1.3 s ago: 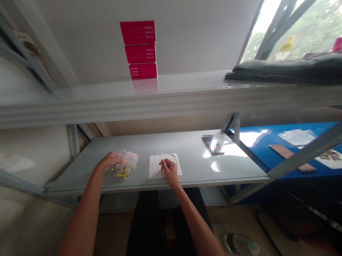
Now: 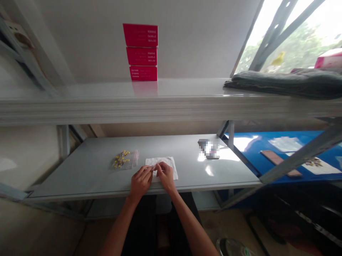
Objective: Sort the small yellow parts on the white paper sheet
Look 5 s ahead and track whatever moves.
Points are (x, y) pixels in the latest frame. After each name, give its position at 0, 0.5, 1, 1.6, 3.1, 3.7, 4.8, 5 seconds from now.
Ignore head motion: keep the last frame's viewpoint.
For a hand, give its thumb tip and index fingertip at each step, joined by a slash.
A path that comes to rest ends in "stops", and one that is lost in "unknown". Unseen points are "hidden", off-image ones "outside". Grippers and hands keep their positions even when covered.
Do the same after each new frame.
small clear zip bag: (152, 170) (153, 171) (151, 171) (150, 173) (148, 172) (152, 162) (160, 164) (186, 163)
left hand: (152, 175)/(157, 172) (154, 172)/(155, 170) (152, 171)/(153, 169) (153, 171)/(154, 174) (145, 168)/(147, 170) (146, 160)/(142, 152) (157, 174)/(155, 166) (160, 176)/(158, 165)
right hand: (157, 164)/(156, 170) (157, 166)/(153, 169) (153, 168)/(152, 172) (154, 169)/(153, 176) (152, 170)/(154, 168) (162, 157)/(160, 159) (169, 157)/(168, 159) (184, 157)/(184, 157)

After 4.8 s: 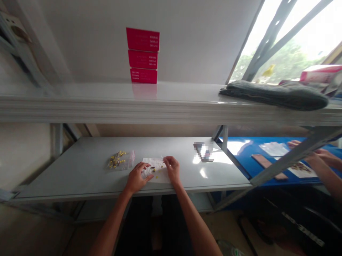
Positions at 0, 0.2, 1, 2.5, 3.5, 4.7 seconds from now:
small clear zip bag: (157, 165) (182, 164) (191, 161) stops
small clear zip bag: hidden hidden hidden (139, 174) (139, 174) (150, 161)
left hand: (153, 175)/(152, 167) (156, 177)/(154, 166) (127, 165)/(129, 165) (142, 173)/(141, 172) (139, 172)/(138, 176) (144, 154)/(144, 150)
right hand: (166, 158)/(164, 160) (181, 159)/(180, 158) (170, 172)/(168, 172) (143, 170)/(143, 173) (144, 173)/(145, 169) (159, 160)/(156, 159)

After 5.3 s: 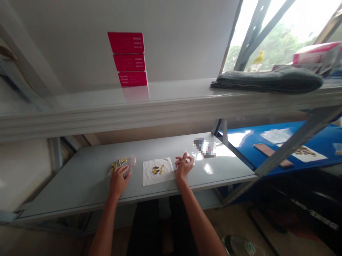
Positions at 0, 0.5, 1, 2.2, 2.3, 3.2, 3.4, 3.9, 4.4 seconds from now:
small clear zip bag: hidden hidden hidden (125, 173) (127, 172) (133, 173) (134, 175) (135, 179) (134, 168)
left hand: (130, 172)/(130, 168) (128, 171)/(131, 167) (128, 170)/(131, 163) (128, 175)/(132, 173) (128, 175)/(132, 173) (134, 177)/(136, 178) (134, 177)/(137, 177) (130, 178)/(131, 181) (131, 169)/(131, 163)
right hand: (187, 153)/(185, 156) (177, 156)/(175, 165) (175, 156)/(174, 165) (136, 170)/(140, 174) (135, 171)/(137, 173) (135, 173)/(138, 181) (135, 174)/(137, 182) (142, 174)/(140, 173) (141, 165)/(138, 166)

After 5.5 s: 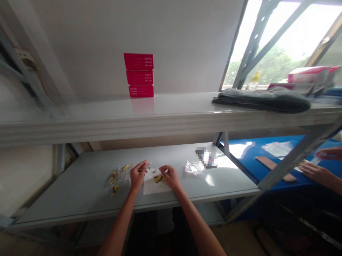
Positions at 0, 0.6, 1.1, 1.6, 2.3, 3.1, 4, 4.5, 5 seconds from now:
small clear zip bag: (153, 171) (154, 169) (158, 171) (173, 170) (192, 168) stops
left hand: (147, 164)/(147, 160) (149, 163)/(148, 159) (149, 169)/(150, 166) (147, 172)/(151, 169) (129, 174)/(130, 171) (134, 172)/(135, 167) (134, 183)/(133, 180) (135, 184)/(137, 183) (136, 184)/(137, 184)
right hand: (161, 169)/(159, 170) (161, 168)/(158, 169) (170, 163)/(168, 162) unknown

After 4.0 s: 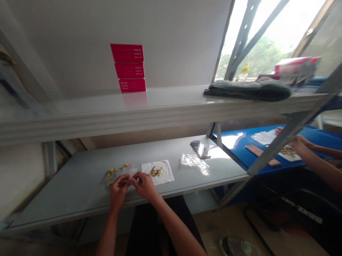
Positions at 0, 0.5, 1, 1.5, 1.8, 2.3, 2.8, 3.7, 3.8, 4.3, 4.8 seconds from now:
small clear zip bag: (131, 180) (133, 180) (132, 182) (132, 183) (135, 181) (136, 180) (133, 174) (149, 167) (149, 167) (150, 166) (153, 167)
left hand: (132, 178)/(130, 175) (133, 179)/(135, 177) (133, 179)/(134, 179) (133, 178)/(135, 179) (136, 178)/(137, 178) (134, 178)/(134, 181) (128, 170)/(129, 165) (143, 164)/(140, 158) (142, 164)/(138, 157) (143, 164)/(144, 163) (145, 167)/(144, 161)
right hand: (132, 179)/(133, 181) (135, 178)/(133, 181) (133, 180)/(133, 183) (135, 179)/(133, 183) (137, 178)/(136, 182) (143, 176)/(141, 180) (143, 168)/(141, 168) (157, 165)/(155, 163) (157, 165)/(155, 165) (157, 164)/(156, 165) (160, 161)/(159, 163)

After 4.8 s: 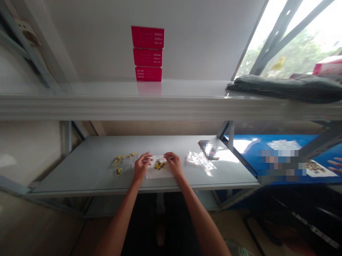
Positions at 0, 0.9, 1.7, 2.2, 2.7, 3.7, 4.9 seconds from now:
small clear zip bag: (158, 160) (187, 155) stops
small clear zip bag: hidden (126, 172) (140, 168) (145, 170) (143, 173) (145, 171) (140, 165)
left hand: (150, 159)/(150, 153) (129, 171)/(130, 169) (143, 166)/(143, 164) (146, 167)/(147, 168) (144, 166)/(145, 171) (146, 169)/(146, 172) (137, 163)/(137, 158)
right hand: (166, 155)/(165, 157) (187, 153)/(180, 158) (148, 166)/(147, 167) (147, 168)/(146, 171) (146, 169)/(145, 173) (150, 170)/(149, 173) (151, 160)/(145, 160)

